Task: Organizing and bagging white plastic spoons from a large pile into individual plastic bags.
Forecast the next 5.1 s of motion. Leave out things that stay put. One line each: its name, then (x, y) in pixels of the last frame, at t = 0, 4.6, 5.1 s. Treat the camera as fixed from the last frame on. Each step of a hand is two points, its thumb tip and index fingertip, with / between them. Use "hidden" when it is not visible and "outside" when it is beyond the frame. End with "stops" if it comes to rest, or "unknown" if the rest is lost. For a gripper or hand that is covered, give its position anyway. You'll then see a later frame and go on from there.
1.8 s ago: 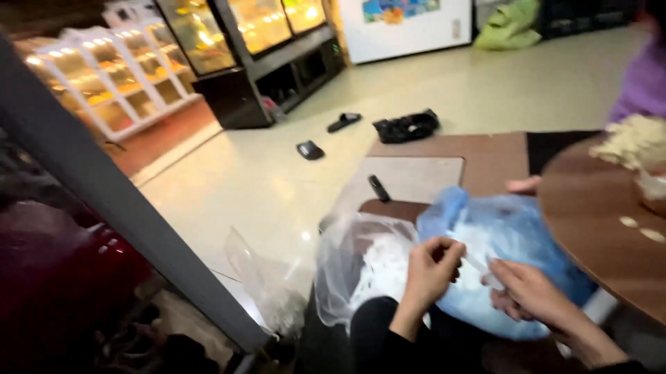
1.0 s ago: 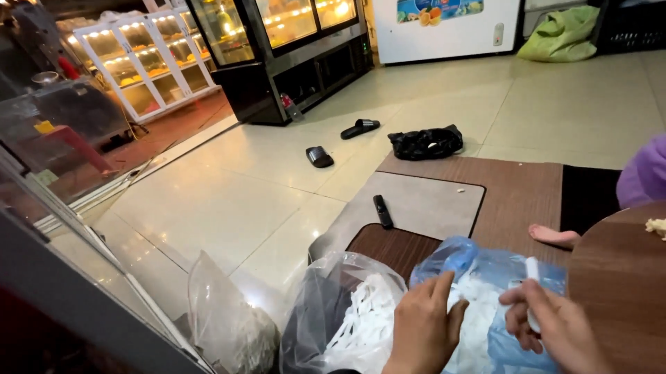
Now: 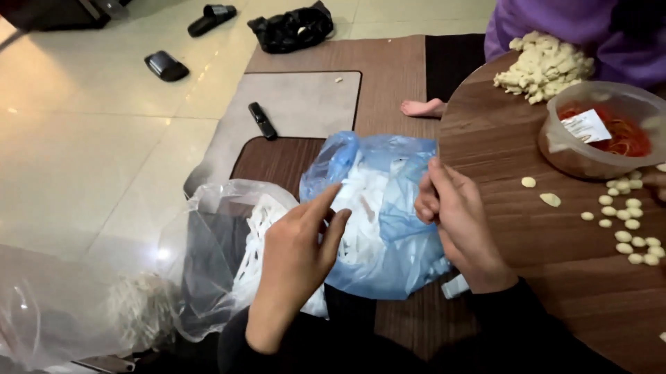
left hand: (347, 213)/(337, 188) (324, 216)/(314, 199) (329, 211)/(320, 194)

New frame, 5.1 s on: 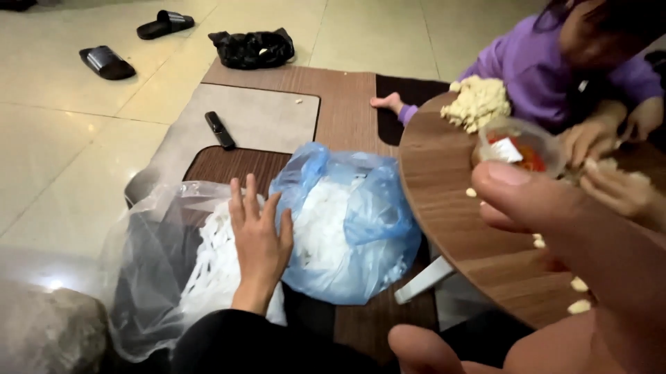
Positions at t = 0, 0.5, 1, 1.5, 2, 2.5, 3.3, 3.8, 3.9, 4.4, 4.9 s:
bunch of white plastic spoons: hidden hidden hidden hidden hidden hidden hidden (185, 265) (180, 265) (342, 288) (359, 314)
left hand: (287, 211)/(279, 195) (283, 219)/(273, 205) (249, 239)/(239, 223) (218, 277)/(206, 268) (235, 288)/(204, 265) (235, 287)/(210, 269) (230, 286)/(221, 270) (190, 270)/(174, 263) (181, 268)/(170, 264) (346, 293)/(341, 278) (350, 302)/(342, 290)
right hand: (429, 209)/(407, 88) (387, 353)/(366, 276) (317, 242)/(314, 216) (328, 209)/(340, 197) (347, 204)/(345, 194) (318, 253)/(317, 240) (324, 252)/(327, 239) (319, 248)/(316, 238) (319, 247)/(314, 237) (362, 266)/(329, 272) (379, 301)/(341, 307)

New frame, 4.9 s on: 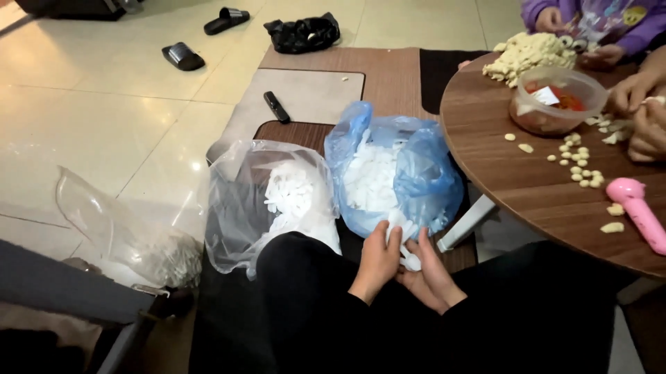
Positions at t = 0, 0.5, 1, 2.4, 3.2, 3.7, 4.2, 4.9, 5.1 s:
bunch of white plastic spoons: (404, 243) (401, 260) (396, 255) (422, 240) (423, 246) (434, 264) (452, 254) (438, 257) (436, 254)
white plastic spoon: hidden hidden hidden hidden hidden (408, 250) (305, 332) hidden hidden
left hand: (397, 231)/(390, 225) (392, 241)/(393, 237) (391, 241)/(384, 227) (423, 258)/(420, 222) (407, 241)/(400, 220) (398, 244)/(397, 242) (266, 369)/(284, 311) (385, 235)/(386, 220) (398, 244)/(397, 228)
right hand: (424, 230)/(388, 237) (404, 264)/(389, 253) (399, 272)/(396, 291) (424, 232)/(407, 231) (415, 238)/(410, 240) (420, 259)/(412, 252) (444, 245)/(436, 233) (423, 257)/(417, 253) (421, 259)/(416, 253)

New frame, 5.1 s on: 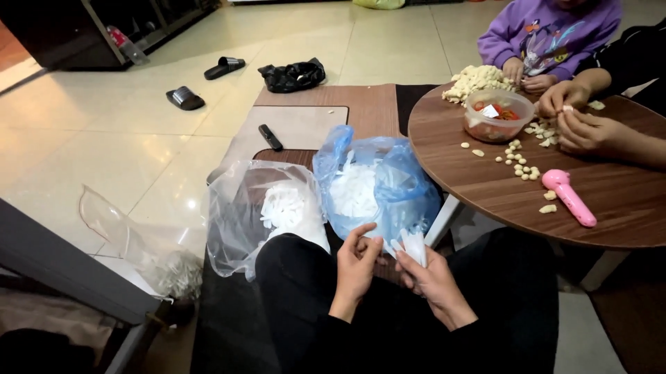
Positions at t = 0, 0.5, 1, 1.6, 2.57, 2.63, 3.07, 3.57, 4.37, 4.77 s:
bunch of white plastic spoons: (413, 250) (428, 248) (419, 254) (427, 247) (421, 251) (420, 254) (413, 259) (415, 251) (420, 243) (419, 250)
left hand: (379, 242)/(378, 229) (278, 299)/(243, 271) (381, 247)/(379, 237) (372, 227)/(360, 203) (367, 259)/(359, 233) (375, 252)/(368, 232) (373, 245)/(376, 240) (345, 241)/(330, 210) (353, 230)/(349, 220) (342, 287)/(337, 227)
right hand: (400, 255)/(396, 251) (420, 244)/(412, 237) (409, 254)/(404, 256) (418, 241)/(407, 245) (412, 240)/(399, 243) (407, 242)/(395, 247) (400, 250)/(390, 259) (409, 249)/(403, 242) (414, 241)/(403, 250) (416, 248)/(402, 242)

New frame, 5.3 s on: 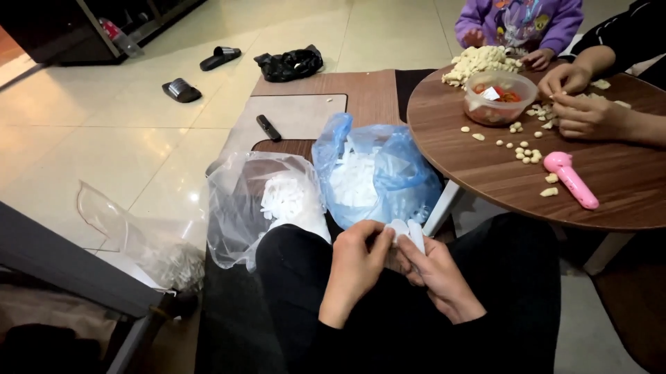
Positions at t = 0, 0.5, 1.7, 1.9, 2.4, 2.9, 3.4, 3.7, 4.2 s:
bunch of white plastic spoons: (413, 237) (417, 222) (431, 233) (427, 241) (419, 250) (426, 250) (415, 251) hidden hidden
white plastic spoon: (396, 233) (319, 252) hidden hidden hidden hidden hidden hidden hidden
white plastic spoon: hidden hidden (305, 335) (326, 225) hidden hidden hidden hidden hidden
left hand: (391, 235)/(387, 234) (312, 260)/(307, 251) (249, 327)/(274, 343) (351, 220)/(345, 205) (392, 240)/(389, 228) (360, 226)/(362, 216) (360, 210)/(331, 172) (391, 245)/(381, 222) (379, 233)/(377, 228)
right hand: (402, 239)/(393, 249) (419, 224)/(398, 232) (418, 228)/(405, 221) (413, 234)/(402, 227) (399, 240)/(387, 253) (411, 233)/(391, 244) (414, 240)/(398, 235) (394, 249)/(380, 253) (396, 245)/(377, 251)

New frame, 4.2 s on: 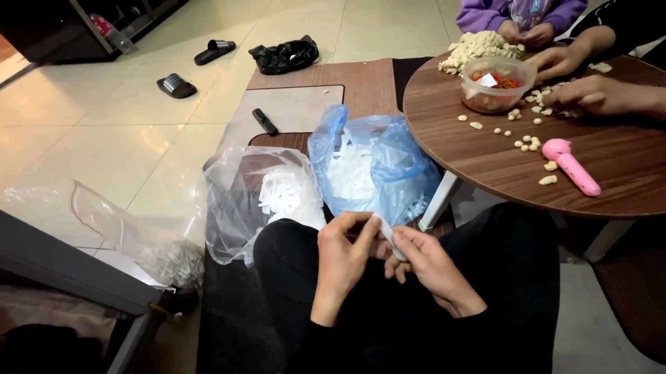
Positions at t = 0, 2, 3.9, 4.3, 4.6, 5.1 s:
left hand: (376, 223)/(374, 219) (338, 129)/(332, 114) unknown
right hand: (394, 235)/(375, 242) (389, 157)/(381, 157) (397, 126)/(386, 138) (396, 124)/(385, 138) (394, 127)/(384, 141) (385, 139)/(376, 149)

